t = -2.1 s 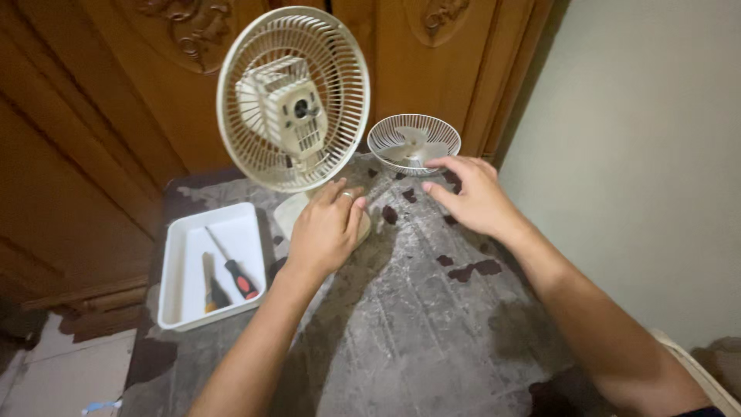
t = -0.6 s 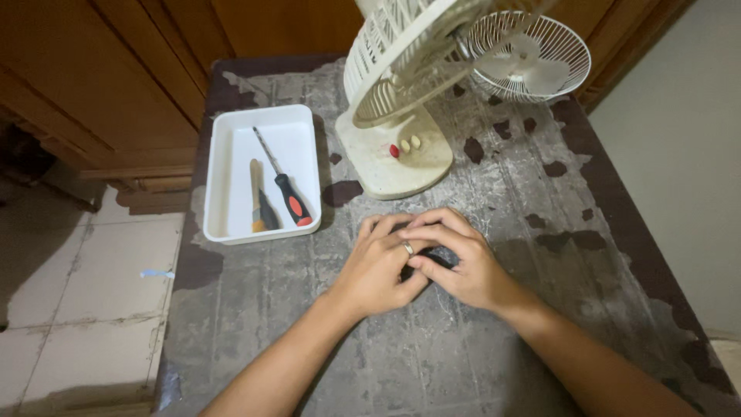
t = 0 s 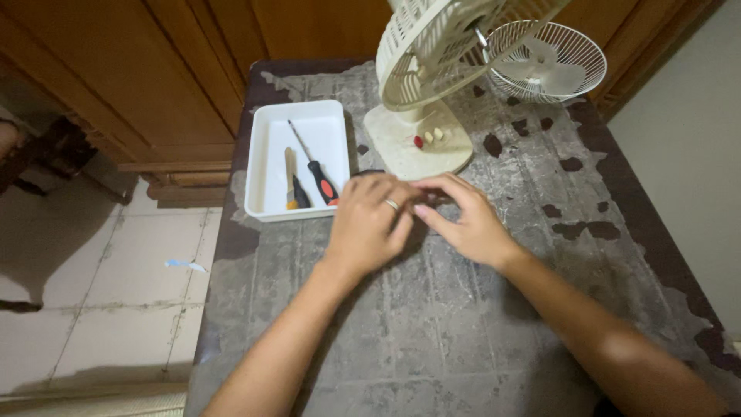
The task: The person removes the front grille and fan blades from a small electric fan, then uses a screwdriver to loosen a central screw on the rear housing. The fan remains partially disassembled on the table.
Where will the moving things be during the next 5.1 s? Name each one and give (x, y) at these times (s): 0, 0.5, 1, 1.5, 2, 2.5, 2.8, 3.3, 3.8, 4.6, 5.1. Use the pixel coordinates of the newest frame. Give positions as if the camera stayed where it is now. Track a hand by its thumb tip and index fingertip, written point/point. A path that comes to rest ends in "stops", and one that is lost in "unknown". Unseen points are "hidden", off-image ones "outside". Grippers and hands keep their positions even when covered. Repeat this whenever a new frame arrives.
screwdriver with black and red handle: (314, 166) (314, 166) (314, 166) (317, 161) (313, 158) (367, 172) (373, 173) (363, 179) (350, 171) (324, 168) (345, 181)
left hand: (408, 214)/(413, 195) (318, 179)/(314, 167) (322, 181)/(317, 167) (324, 175)/(318, 159) (312, 169)/(301, 143) (364, 192)/(359, 168) (368, 196)/(364, 167) (372, 185)/(361, 156) (360, 173)/(349, 150) (332, 174)/(322, 157) (330, 179)/(332, 164)
right hand: (420, 212)/(416, 187) (336, 197)/(335, 176) (333, 188)/(326, 177) (338, 190)/(328, 169) (340, 192)/(336, 166) (379, 147)/(373, 131) (382, 144)/(375, 141) (370, 154)/(368, 156) (362, 158)/(364, 155) (358, 163)/(359, 160) (330, 128)/(331, 126)

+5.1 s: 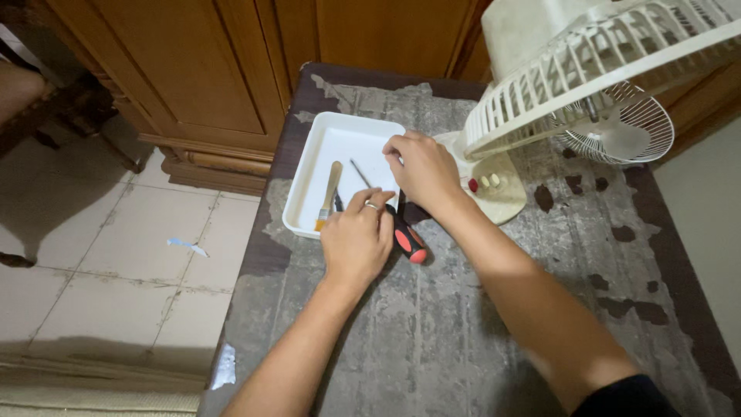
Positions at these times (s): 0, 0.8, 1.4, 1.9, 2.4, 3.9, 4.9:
screwdriver with black and red handle: (388, 210) (387, 214) (384, 207) (453, 230) (553, 255) (631, 208) (640, 209)
cream table fan with rear grille: (533, 95) (533, 95) (533, 95) (533, 95) (533, 95) hidden (561, 141)
tiny metal screw: (394, 177) (383, 145) (383, 145) (383, 145) (383, 145) hidden hidden
left hand: (383, 213)/(387, 198) (381, 218)/(387, 208) (385, 216)/(391, 203) (445, 258)/(470, 237) (469, 260)/(497, 247) unknown
right hand: (389, 157)/(390, 155) (398, 136)/(397, 137) (397, 220)/(393, 208) (467, 254)/(457, 245) (568, 276)/(565, 256) (637, 240)/(648, 215) (647, 239)/(661, 213)

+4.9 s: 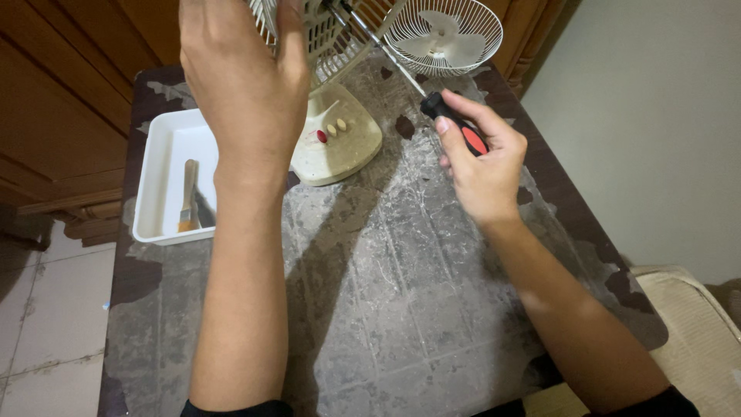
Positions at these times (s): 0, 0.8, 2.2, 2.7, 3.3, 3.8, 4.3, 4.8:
screwdriver with black and red handle: (425, 97) (422, 22) (430, 17) (424, 9) outside outside outside (424, 0)
cream table fan with rear grille: (322, 58) (299, 6) (302, 6) outside (297, 4) stops
right hand: (440, 123)/(444, 94) (468, 20)/(452, 17) (490, 1)/(471, 26) (471, 1)/(467, 11) outside outside (462, 7)/outside outside/(469, 2)

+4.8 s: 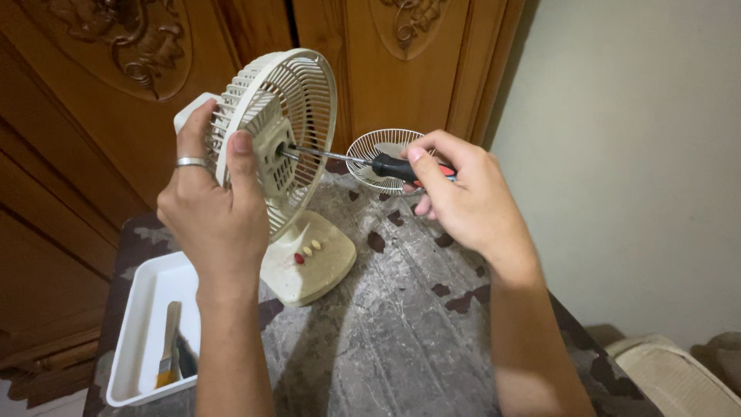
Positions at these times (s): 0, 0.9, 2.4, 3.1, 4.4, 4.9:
screwdriver with black and red handle: (373, 163) (375, 160) (373, 168) (381, 178) (381, 167) (378, 157)
left hand: (240, 128)/(212, 104) (242, 128)/(212, 102) (224, 128)/(204, 104) (238, 129)/(214, 105) stops
right hand: (410, 152)/(406, 160) (408, 147)/(413, 144) (400, 189)/(398, 169) (395, 183)/(397, 173) (408, 186)/(406, 146) (418, 166)/(418, 142)

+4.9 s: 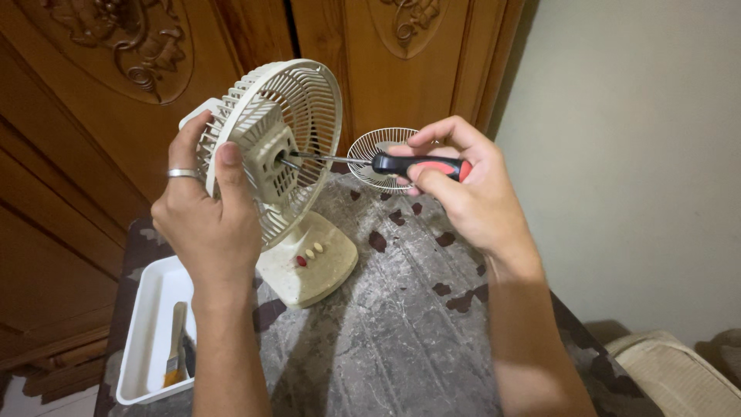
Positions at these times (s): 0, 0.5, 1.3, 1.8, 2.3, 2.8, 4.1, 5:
screwdriver with black and red handle: (374, 162) (371, 168) (377, 162) (369, 159) (365, 156) (356, 149) stops
cream table fan with rear grille: (278, 176) (278, 174) (274, 177) (268, 171) (266, 164) (263, 160) stops
left hand: (230, 137)/(205, 114) (229, 136)/(203, 110) (210, 134)/(196, 111) (175, 112)/(180, 103) (161, 85)/(154, 81) (233, 153)/(155, 109) (234, 162)/(154, 108) (229, 164)/(153, 110)
right hand: (415, 170)/(414, 147) (415, 155)/(399, 156) (406, 173)/(414, 142) (400, 179)/(408, 149) (396, 174)/(407, 145) (387, 166)/(398, 140) (399, 151)/(405, 136) (406, 143)/(406, 136)

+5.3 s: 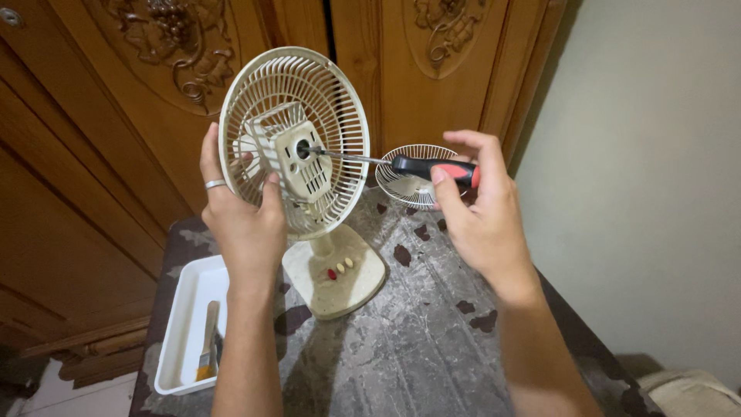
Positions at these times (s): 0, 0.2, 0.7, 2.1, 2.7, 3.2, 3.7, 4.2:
right hand: (437, 172)/(450, 140) (431, 173)/(448, 137) (434, 175)/(449, 137) (437, 179)/(462, 134) (431, 172)/(470, 122) (435, 170)/(452, 148) (434, 174)/(443, 166) (428, 172)/(450, 140)

